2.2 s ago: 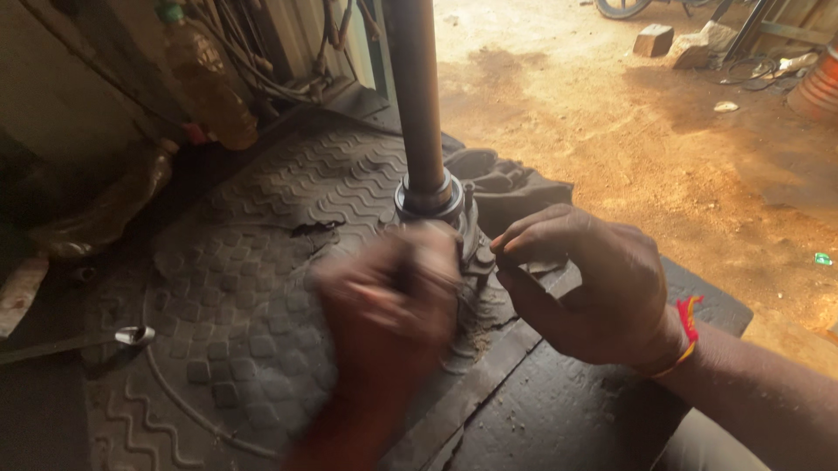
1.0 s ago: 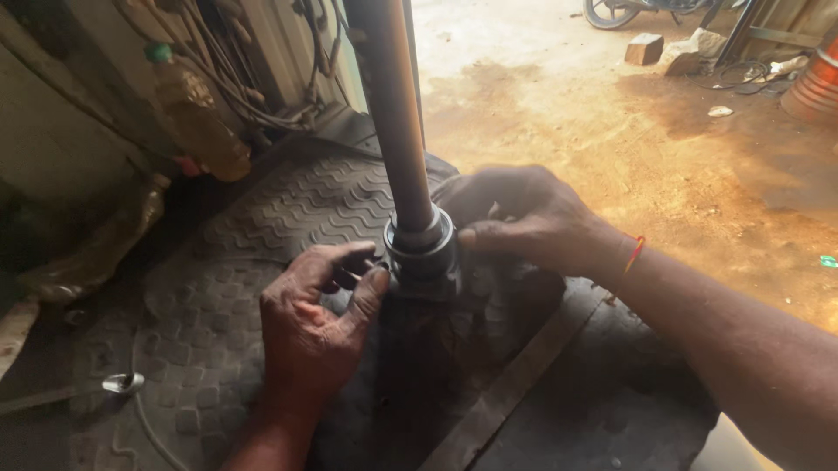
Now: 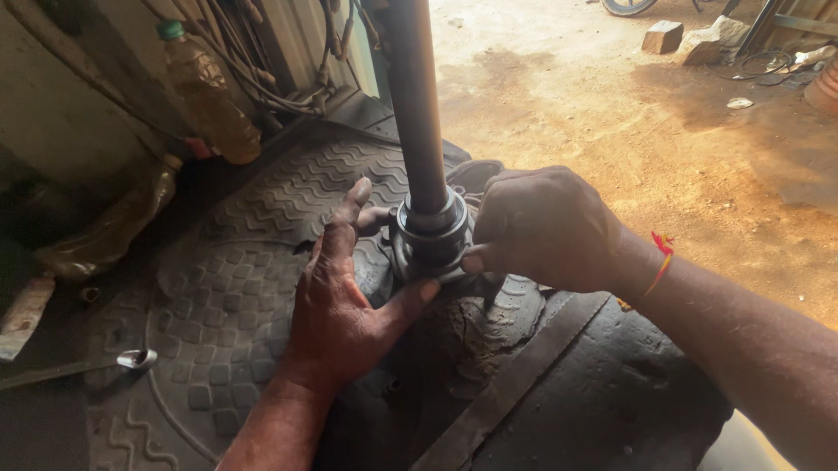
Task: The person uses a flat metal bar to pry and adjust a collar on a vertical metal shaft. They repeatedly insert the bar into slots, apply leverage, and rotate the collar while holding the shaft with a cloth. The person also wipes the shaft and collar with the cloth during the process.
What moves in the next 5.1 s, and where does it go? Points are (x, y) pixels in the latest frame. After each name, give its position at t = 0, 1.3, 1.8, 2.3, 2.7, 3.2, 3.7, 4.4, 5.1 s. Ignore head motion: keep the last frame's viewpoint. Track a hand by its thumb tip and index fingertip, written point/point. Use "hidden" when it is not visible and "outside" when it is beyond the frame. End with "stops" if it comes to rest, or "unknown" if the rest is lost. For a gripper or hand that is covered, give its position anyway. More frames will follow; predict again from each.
small steel nut: hidden hidden hidden hidden (390, 399) (405, 386) stops
left hand: (436, 287)/(357, 180) (436, 287)/(366, 183) (437, 291)/(370, 188) (433, 296)/(365, 188) (318, 221)/(311, 174) (422, 272)/(372, 203) (423, 262)/(357, 187) (460, 298)/(367, 177) (466, 291)/(373, 176)
right hand: (472, 260)/(493, 245) (482, 259)/(477, 247) (515, 203)/(520, 203) (481, 256)/(478, 238) (420, 416)/(412, 402) (491, 231)/(471, 230) (533, 220)/(526, 198) (487, 251)/(503, 199) (488, 238)/(497, 230)

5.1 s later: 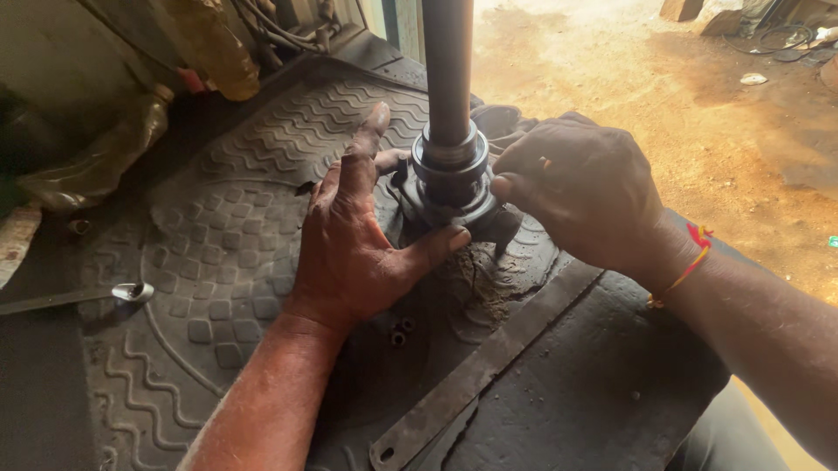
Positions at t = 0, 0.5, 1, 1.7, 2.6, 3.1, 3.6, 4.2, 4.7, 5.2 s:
dirty cloth rag: (501, 127) (501, 127) (501, 127) (501, 127) (501, 127) (501, 127) (501, 127) (501, 127) (501, 127) (532, 191)
small steel nut: hidden hidden hidden hidden (495, 174) (436, 349) (414, 356) (391, 363) stops
left hand: (468, 238)/(375, 107) (463, 235)/(376, 107) (464, 236)/(374, 111) (463, 237)/(375, 110) (463, 237)/(371, 110) (465, 239)/(368, 111) (463, 242)/(370, 114) (440, 224)/(333, 98) (275, 155)/(203, 107) (275, 162)/(243, 135)
right hand: (494, 184)/(504, 176) (499, 192)/(490, 184) (492, 179)/(509, 159) (492, 184)/(499, 165) (507, 172)/(516, 138) (449, 361)/(443, 349) (402, 396)/(382, 373) (511, 251)/(513, 219) (595, 134)/(584, 110) (520, 179)/(521, 180)

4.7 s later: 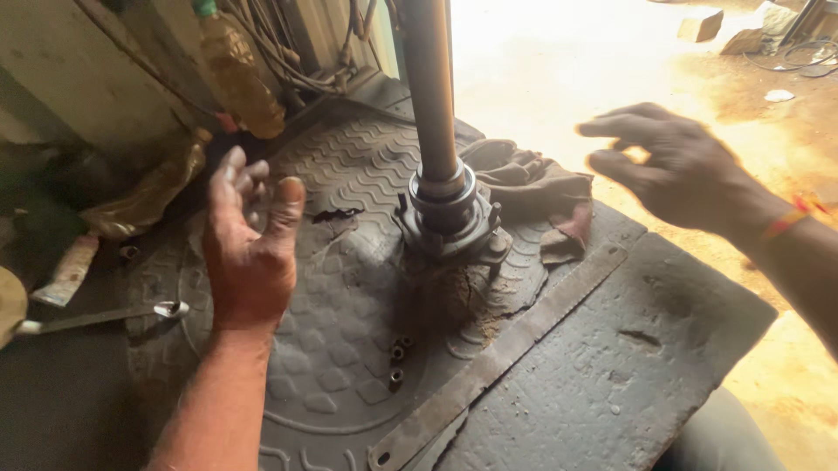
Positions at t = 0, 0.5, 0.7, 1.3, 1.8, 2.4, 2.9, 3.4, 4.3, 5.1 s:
dirty cloth rag: (537, 190) (529, 213) (530, 211) (521, 203) (504, 201) (542, 192) (521, 210) stops
left hand: (297, 189)/(241, 149) (299, 194)/(274, 170) (316, 195)/(286, 165) (454, 254)/(397, 179) (451, 249)/(412, 192) (416, 211)/(391, 180) (471, 260)/(407, 180) (474, 246)/(411, 194) (467, 258)/(416, 188) (464, 257)/(413, 190)
right hand: (589, 159)/(581, 136) (524, 201)/(525, 202) (492, 170)/(511, 174) (507, 183)/(515, 196) (494, 227)/(515, 215) (510, 171)/(498, 160) (488, 184)/(494, 165) (490, 187)/(487, 178) (491, 210)/(485, 190) (491, 205)/(495, 190)

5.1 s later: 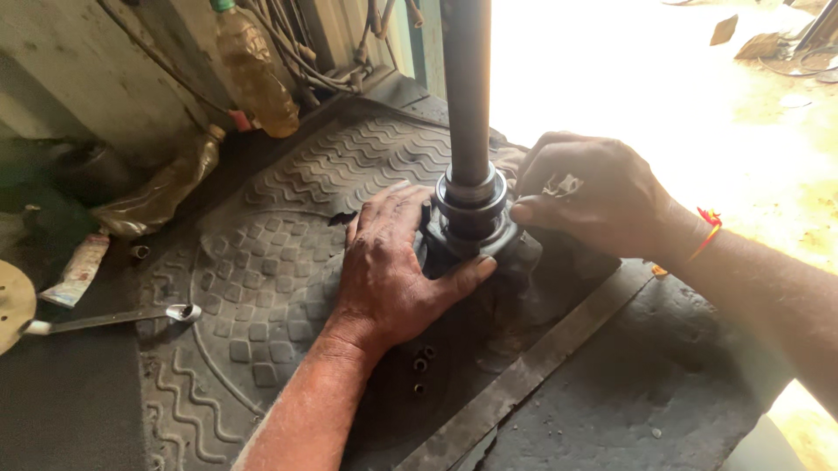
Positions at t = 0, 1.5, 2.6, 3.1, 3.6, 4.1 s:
flat metal bar: (534, 366) (620, 292) (718, 222) (694, 190) (684, 191) (675, 168)
small steel nut: (513, 200) hidden (431, 411) stops
right hand: (519, 209)/(523, 194) (438, 422)/(427, 390) (594, 198)/(582, 182) (569, 208)/(541, 201) (579, 204)/(548, 196) (583, 189)/(555, 189)

